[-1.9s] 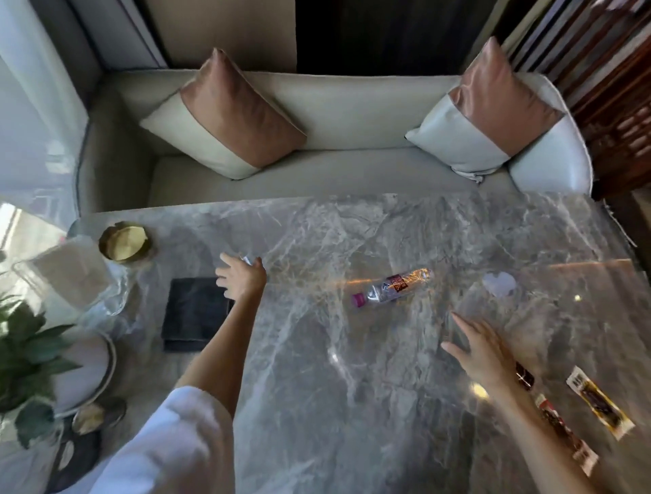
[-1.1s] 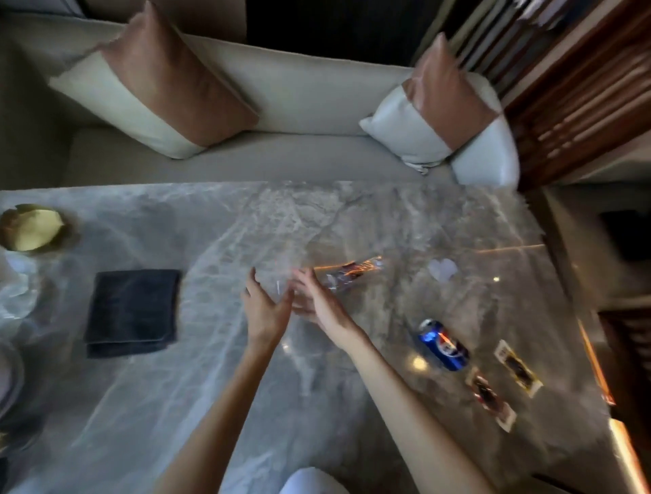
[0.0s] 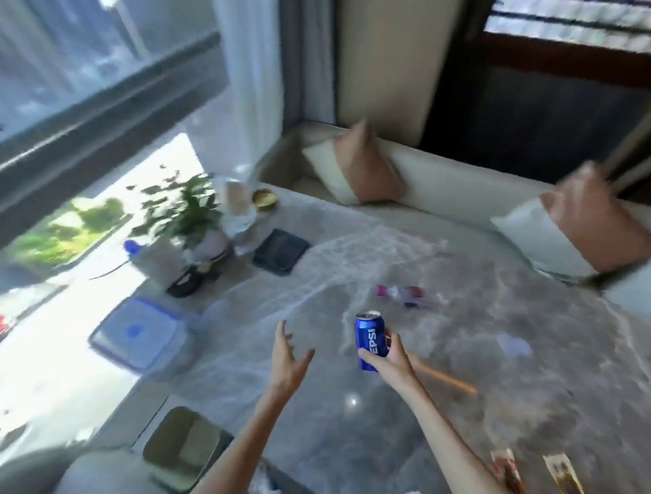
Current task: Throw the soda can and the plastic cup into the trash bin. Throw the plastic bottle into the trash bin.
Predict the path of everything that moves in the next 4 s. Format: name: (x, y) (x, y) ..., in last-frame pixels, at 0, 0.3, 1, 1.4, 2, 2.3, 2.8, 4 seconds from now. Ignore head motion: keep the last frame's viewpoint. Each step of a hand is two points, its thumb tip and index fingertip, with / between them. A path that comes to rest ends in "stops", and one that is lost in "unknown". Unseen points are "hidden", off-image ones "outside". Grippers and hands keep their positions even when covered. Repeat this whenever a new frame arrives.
clear plastic cup: (295, 346) (118, 420) outside outside (169, 463) (172, 463) (133, 463) hidden
blue Pepsi can: (371, 341) (221, 357) (116, 448) (174, 442) (216, 432) (213, 426) (207, 426) (207, 426)
left hand: (315, 351)/(284, 320) (144, 408)/(82, 398) outside (106, 487)/outside (177, 455)/(169, 469) (183, 448)/(173, 468) (147, 487)/(153, 474) (356, 444)/(370, 427)
right hand: (359, 354)/(378, 333) (205, 386)/(217, 347) (63, 484)/(87, 462) (132, 463)/(150, 451) (187, 448)/(198, 433) (186, 446)/(199, 424) (170, 457)/(173, 444) outside

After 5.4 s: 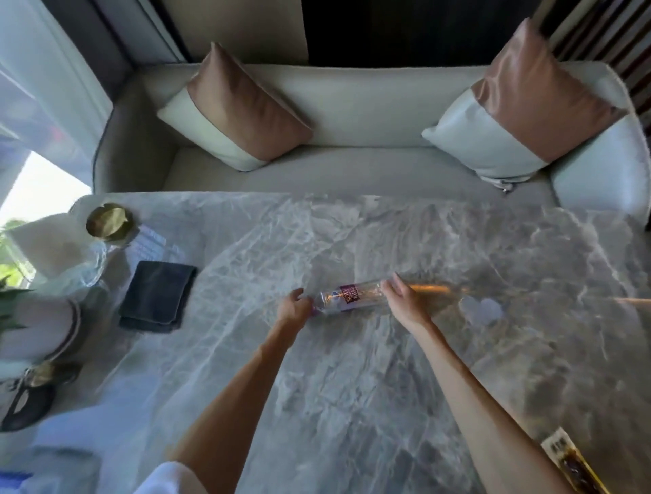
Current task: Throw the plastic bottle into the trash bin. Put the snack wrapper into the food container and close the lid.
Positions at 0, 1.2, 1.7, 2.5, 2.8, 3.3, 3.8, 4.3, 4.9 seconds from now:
clear plastic bottle with purple cap: (349, 296) outside outside outside outside outside stops
left hand: (311, 302)/(311, 294) outside outside outside outside outside outside outside outside
right hand: (381, 281)/(391, 276) outside outside outside outside outside outside outside outside

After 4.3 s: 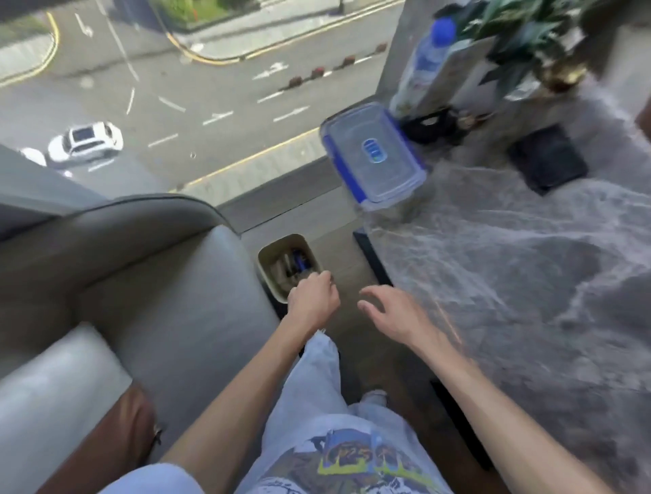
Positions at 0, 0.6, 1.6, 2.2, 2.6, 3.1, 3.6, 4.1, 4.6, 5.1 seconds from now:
clear food container with blue latches: (374, 161) (374, 161) (374, 161) (371, 171) (397, 187) (554, 321) (562, 422) (562, 419) (548, 416) (559, 421)
clear container lid with blue label: (374, 152) (374, 152) (374, 152) (376, 151) (406, 166) (585, 316) (599, 433) (597, 428) (578, 431) (605, 457)
left hand: (332, 284)/(328, 286) (584, 414)/(585, 398) (371, 114)/(352, 114) (350, 144)/(343, 159) (385, 165)/(369, 156) (570, 290)/(565, 275) (595, 411)/(588, 391) (589, 401)/(583, 398) (557, 378)/(558, 372) (640, 386)/(640, 390)
right hand: (361, 302)/(362, 292) outside/(646, 491) (447, 151)/(453, 149) (403, 136)/(407, 143) (443, 175)/(447, 176) (613, 364)/(605, 359) (618, 490)/(609, 481) (639, 472)/(618, 462) (650, 483)/(627, 476) outside/(626, 492)

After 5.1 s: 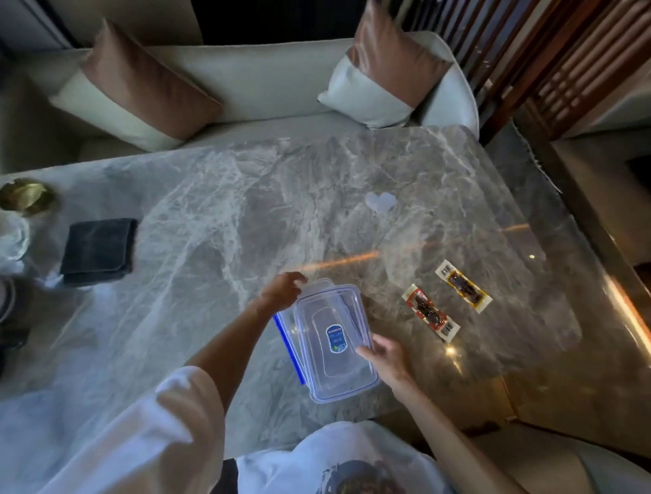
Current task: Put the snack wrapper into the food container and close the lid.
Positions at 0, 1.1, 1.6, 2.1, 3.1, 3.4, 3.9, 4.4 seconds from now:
clear food container with blue latches: (321, 341) (278, 351) stops
clear container lid with blue label: (337, 339) (353, 331) stops
red snack wrapper: (430, 313) (430, 313) (430, 313) (430, 313) (460, 290) (462, 292) (456, 301) (448, 281)
left hand: (292, 290)/(302, 284) (225, 378)/(225, 353) (251, 339)/(240, 318) (409, 286)/(401, 282) (457, 268)/(441, 268) (455, 274)/(449, 273) (427, 301)/(441, 298) (436, 284)/(439, 277)
right hand: (357, 353)/(357, 344) (372, 341)/(375, 329) (402, 334)/(411, 322) (461, 329)/(462, 339) (493, 302)/(488, 307) (485, 300)/(485, 304) (483, 306)/(487, 276) (480, 278)/(474, 273)

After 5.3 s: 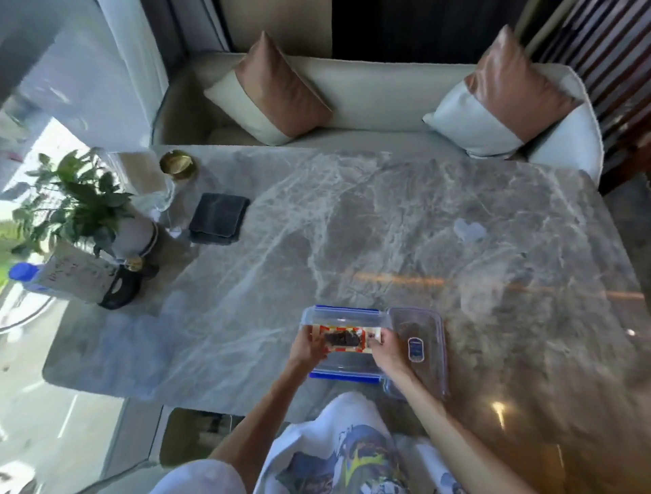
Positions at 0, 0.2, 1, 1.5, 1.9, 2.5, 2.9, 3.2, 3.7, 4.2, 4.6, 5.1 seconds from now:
clear container lid with blue label: (416, 350) (416, 350) (416, 350) (416, 350) (416, 350) (416, 353) (443, 315) (371, 320) (345, 342) stops
left hand: (328, 332)/(330, 340) (321, 344)/(331, 346) (328, 342)/(332, 342) (330, 335)/(328, 337) (361, 318)/(364, 317) (404, 320)/(406, 305) (415, 287)/(406, 278) (333, 306)/(320, 309) (304, 341)/(292, 342) (304, 340)/(293, 341) (307, 336)/(302, 309) (343, 321)/(342, 300)
right hand: (373, 337)/(370, 337) (365, 341)/(368, 338) (365, 349)/(376, 334) (364, 348)/(376, 331) (408, 351)/(398, 344) (429, 399)/(428, 397) (470, 357)/(483, 345) (410, 338)/(422, 322) (383, 349)/(392, 332) (382, 349)/(392, 334) (364, 340)/(400, 325) (352, 339)/(394, 344)

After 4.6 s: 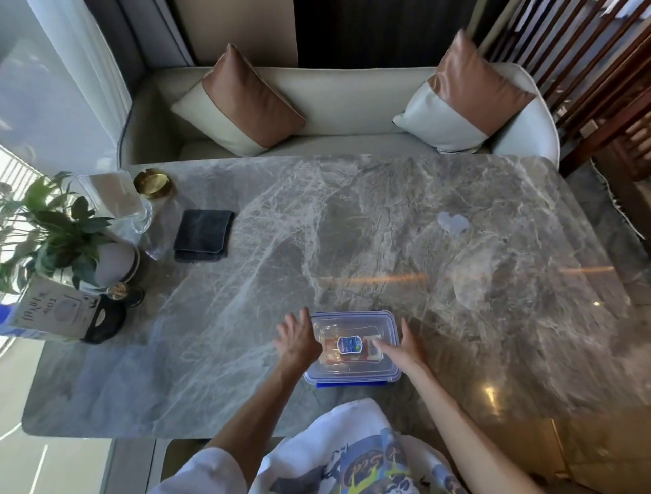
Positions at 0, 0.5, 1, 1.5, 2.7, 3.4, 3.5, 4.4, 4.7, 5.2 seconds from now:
clear food container with blue latches: (350, 351) (347, 351) (348, 351) (348, 350) (347, 347) (347, 347) (347, 347) (347, 345) (339, 335) (318, 360)
clear container lid with blue label: (350, 345) (347, 345) (348, 347) (348, 344) (347, 344) (347, 344) (347, 344) (347, 341) (337, 332) (316, 355)
red snack wrapper: (350, 349) (350, 349) (350, 349) (350, 349) hidden hidden hidden (350, 343) (340, 335) (322, 355)
left hand: (314, 344)/(305, 317) (347, 324)/(342, 303) (348, 323)/(351, 305) (333, 391)/(335, 350) (323, 380)/(334, 349) (329, 386)/(340, 346) (322, 382)/(340, 343) (326, 363)/(316, 367) (342, 361)/(346, 367) (319, 376)/(302, 375)
right hand: (371, 340)/(402, 320) (359, 340)/(399, 341) (359, 345)/(399, 346) (364, 340)/(396, 343) (365, 404)/(361, 363) (359, 394)/(360, 347) (362, 387)/(359, 343) (379, 330)/(388, 319) (353, 313)/(353, 283) (338, 339)/(333, 335)

